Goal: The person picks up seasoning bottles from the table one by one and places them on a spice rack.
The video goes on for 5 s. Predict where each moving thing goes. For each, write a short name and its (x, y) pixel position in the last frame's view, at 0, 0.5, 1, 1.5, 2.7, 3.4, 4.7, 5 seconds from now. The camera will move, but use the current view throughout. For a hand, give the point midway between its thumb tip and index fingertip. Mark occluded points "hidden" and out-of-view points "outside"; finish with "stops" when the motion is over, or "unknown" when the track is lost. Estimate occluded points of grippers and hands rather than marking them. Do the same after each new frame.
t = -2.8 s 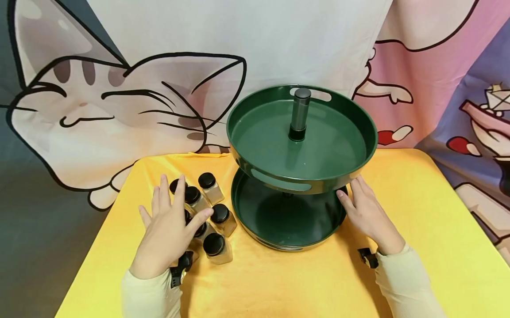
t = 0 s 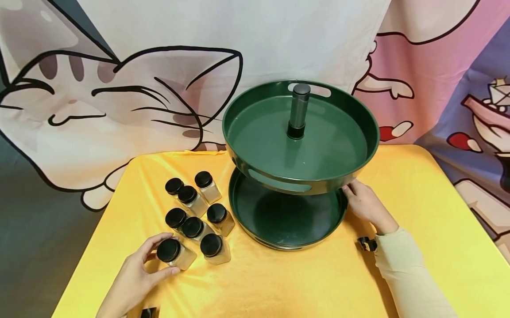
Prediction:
black-capped jar of pale seasoning: (176, 254) (175, 255) (171, 255) (157, 250) (168, 196) (201, 171) hidden hidden
left hand: (174, 253) (176, 255) (171, 256) (157, 251) (166, 199) (201, 168) (241, 162) (248, 162)

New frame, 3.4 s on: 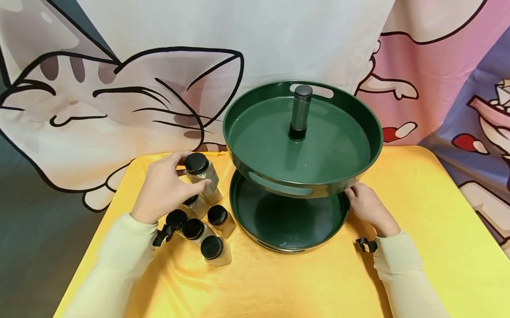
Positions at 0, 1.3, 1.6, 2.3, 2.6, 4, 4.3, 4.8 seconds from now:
black-capped jar of pale seasoning: (202, 173) hidden hidden (245, 179) stops
left hand: (202, 170) (242, 164) (250, 163) (248, 158) (248, 158) (195, 161) (178, 170) (169, 184)

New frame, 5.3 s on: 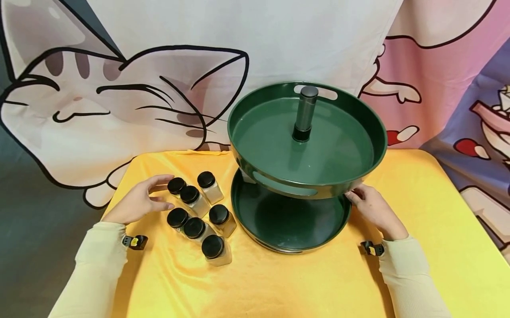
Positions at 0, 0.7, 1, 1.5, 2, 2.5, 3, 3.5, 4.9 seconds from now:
black-capped jar of yellow seasoning: (178, 189) (179, 188) (180, 188) (177, 189) (174, 189) (166, 182) (164, 173) (181, 170) (226, 173)
left hand: (172, 191) (178, 198) (182, 195) (181, 196) (175, 197) (165, 186) (163, 178) (180, 169) (226, 172)

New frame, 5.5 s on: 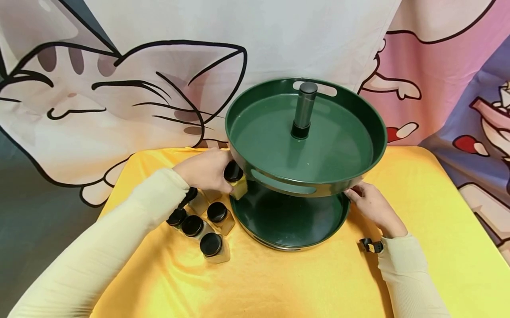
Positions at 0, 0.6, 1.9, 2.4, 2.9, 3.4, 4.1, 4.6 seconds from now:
black-capped jar of yellow seasoning: (236, 180) (241, 187) (240, 191) (239, 186) stops
left hand: (239, 178) (242, 187) (241, 191) (240, 185) (221, 173) (193, 178) (173, 207) (170, 219)

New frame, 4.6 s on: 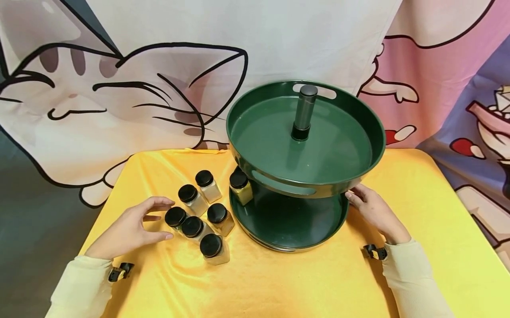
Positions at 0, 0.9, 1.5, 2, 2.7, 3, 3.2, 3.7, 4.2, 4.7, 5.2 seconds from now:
black-capped jar of green herbs: (178, 220) (178, 219) (178, 220) (175, 221) (165, 215) (160, 209) (159, 204) (170, 193) (191, 187) (210, 182) (227, 185)
left hand: (170, 219) (181, 224) (182, 224) (180, 223) (163, 215) (159, 210) (158, 206) (168, 194) (191, 186) (210, 184) (228, 188)

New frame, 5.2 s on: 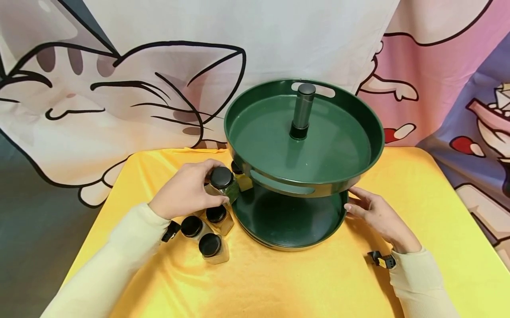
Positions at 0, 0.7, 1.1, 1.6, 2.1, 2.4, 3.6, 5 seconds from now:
black-capped jar of green herbs: (226, 185) (240, 191) (244, 196) (247, 199) (249, 203) (249, 203) (245, 197) (245, 197)
left hand: (226, 188) (244, 190) (244, 199) (242, 202) (245, 207) (245, 205) (222, 195) (191, 230)

